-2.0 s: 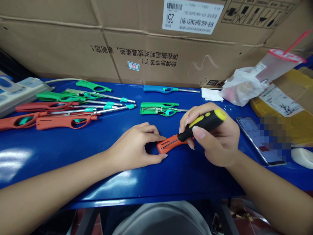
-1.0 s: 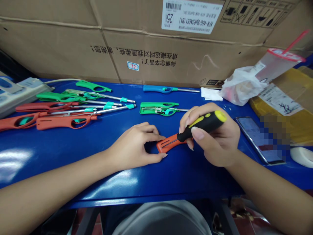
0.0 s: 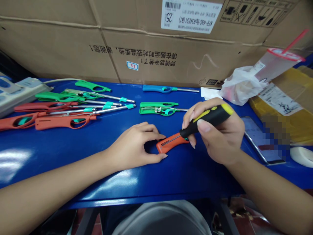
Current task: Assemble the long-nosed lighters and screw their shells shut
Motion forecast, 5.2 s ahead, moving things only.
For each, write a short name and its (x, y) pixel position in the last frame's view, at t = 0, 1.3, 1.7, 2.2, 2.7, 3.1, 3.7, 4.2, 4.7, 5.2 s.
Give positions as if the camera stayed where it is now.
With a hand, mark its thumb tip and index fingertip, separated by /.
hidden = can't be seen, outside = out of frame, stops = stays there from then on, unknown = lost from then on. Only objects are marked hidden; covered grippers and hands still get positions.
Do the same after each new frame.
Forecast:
black and yellow screwdriver: (201, 122) (192, 127) (197, 118) (182, 120) (185, 122) (185, 122) (187, 121) (177, 124) (171, 126) (177, 125)
right hand: (196, 122)/(195, 122) (182, 134)/(188, 127) (190, 115)/(192, 116) (168, 120)/(176, 109) (173, 122)/(176, 113) (172, 122)/(176, 112) (175, 122)/(181, 111) (167, 131)/(161, 105) (165, 134)/(141, 97) (164, 132)/(159, 107)

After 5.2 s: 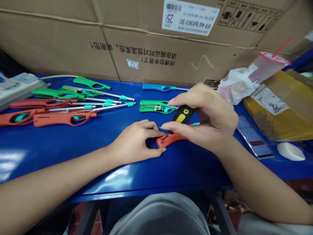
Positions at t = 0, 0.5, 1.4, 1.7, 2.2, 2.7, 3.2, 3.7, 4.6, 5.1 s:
black and yellow screwdriver: (180, 119) (175, 115) (184, 125) (183, 122) (175, 120) (182, 119) (179, 119) (175, 124) (178, 123) (177, 120)
orange long-nosed lighter: (176, 137) (176, 135) (169, 140) (173, 138) (177, 136) (174, 138) (172, 139) (174, 136) (179, 132) (180, 130)
left hand: (164, 147)/(167, 139) (165, 148)/(167, 139) (164, 147)/(165, 141) (164, 146)/(166, 139) (164, 147)/(166, 141) (164, 147)/(166, 140) (164, 146)/(165, 141) (164, 146)/(166, 141) (164, 146)/(162, 143) (164, 146)/(163, 142)
right hand: (168, 125)/(166, 102) (176, 124)/(164, 94) (171, 135)/(170, 113) (173, 130)/(169, 107) (178, 124)/(159, 107) (173, 129)/(168, 108) (173, 129)/(164, 104) (179, 128)/(159, 115) (170, 133)/(169, 113) (170, 132)/(160, 110)

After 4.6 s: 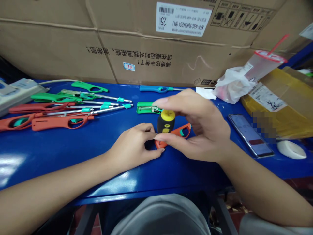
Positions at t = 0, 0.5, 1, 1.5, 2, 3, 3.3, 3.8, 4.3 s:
black and yellow screwdriver: (165, 124) (165, 121) (165, 121) (169, 123) (173, 122) (169, 119) (208, 81) (174, 119) (176, 119)
orange long-nosed lighter: (176, 133) (176, 131) (171, 136) (171, 137) (178, 130) (170, 139) (175, 137) (168, 138) (167, 132)
left hand: (160, 147)/(159, 144) (161, 147)/(160, 143) (161, 147)/(160, 144) (162, 147)/(161, 144) (161, 147)/(160, 143) (160, 147)/(161, 144) (154, 148)/(159, 140) (155, 146)/(156, 136) (157, 135)/(156, 127)
right hand: (161, 134)/(156, 114) (162, 133)/(149, 112) (168, 127)/(157, 113) (166, 129)/(153, 113) (163, 134)/(161, 111) (161, 132)/(154, 111) (212, 80)/(227, 52) (178, 122)/(173, 119) (199, 116)/(198, 116)

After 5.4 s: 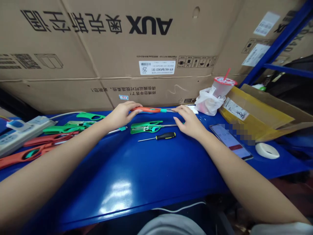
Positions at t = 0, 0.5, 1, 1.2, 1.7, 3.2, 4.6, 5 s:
green lighter shell half: (146, 124) (146, 124) (146, 124) (146, 124) (146, 124) (152, 150) (146, 148) (147, 147)
green lighter shell half: (146, 131) (146, 131) (146, 131) (146, 131) (146, 130) (153, 158) (150, 160) (150, 160)
lighter inner mechanism with metal nozzle: (147, 129) (147, 129) (147, 129) (147, 129) (147, 128) (152, 156) stops
left hand: (142, 110)/(144, 108) (145, 111)/(145, 105) (143, 109)/(143, 106) (142, 108)/(143, 106) (144, 132)/(143, 121) (146, 153)/(148, 151) (139, 151)/(144, 144) (135, 152)/(139, 147)
right hand: (175, 118)/(170, 112) (172, 126)/(166, 128) (173, 127)/(166, 129) (173, 127)/(166, 129) (170, 127)/(168, 126) (170, 143)/(164, 143) (162, 149)/(159, 147) (163, 149)/(163, 149)

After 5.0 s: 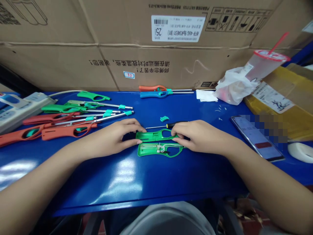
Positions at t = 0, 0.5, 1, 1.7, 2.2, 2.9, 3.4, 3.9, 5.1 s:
black and yellow screwdriver: (169, 126) (169, 126) (169, 126) (169, 126) (169, 126) (169, 126) (169, 126) (169, 126) (175, 110)
green lighter shell half: (156, 136) (157, 147) (159, 155) (162, 151) stops
green lighter shell half: (160, 151) (168, 154) (160, 140) (162, 134) (161, 134) (164, 134) (162, 131) stops
lighter inner mechanism with metal nozzle: (161, 148) (172, 145) (160, 137) (160, 132) (160, 132) (162, 133) (163, 136) (161, 140) (162, 142)
small teal trigger piece: (164, 118) (164, 118) (164, 118) (164, 118) (164, 116) (190, 125) (199, 128) (196, 135) (194, 114)
left hand: (143, 141)/(147, 135) (139, 155)/(144, 144) (143, 167)/(146, 158) (151, 147)/(151, 139) (148, 137)/(150, 132) (152, 135)/(155, 131) (151, 138)/(155, 135) (148, 133)/(152, 132) (149, 135)/(156, 131)
right hand: (176, 139)/(175, 140) (184, 150)/(185, 152) (183, 160)/(188, 163) (171, 122)/(163, 115) (167, 117)/(164, 117) (185, 130)/(184, 129) (189, 131)/(190, 131) (187, 141)/(187, 140) (185, 113)/(183, 109)

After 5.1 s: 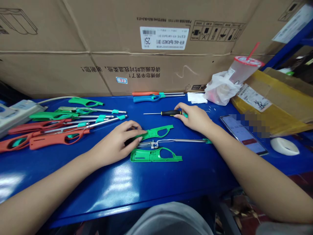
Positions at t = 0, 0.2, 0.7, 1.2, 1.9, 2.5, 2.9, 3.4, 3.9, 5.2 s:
small teal trigger piece: (185, 116) (185, 115) (170, 128) (178, 128) (184, 132) hidden hidden hidden hidden hidden
left hand: (141, 138)/(149, 134) (141, 137)/(149, 133) (145, 146)/(147, 141) (146, 162)/(144, 154) (145, 147)/(149, 145) (143, 143)/(145, 140) (147, 160)/(145, 151) (146, 147)/(146, 143) (144, 143)/(143, 140) (145, 147)/(144, 141)
right hand: (176, 115)/(175, 111) (176, 116)/(175, 110) (169, 131)/(163, 131) (169, 133)/(170, 132) (175, 134)/(176, 138) (182, 135)/(179, 134) (163, 140)/(162, 137) (166, 139)/(168, 137) (177, 138)/(178, 138) (179, 137)/(179, 137)

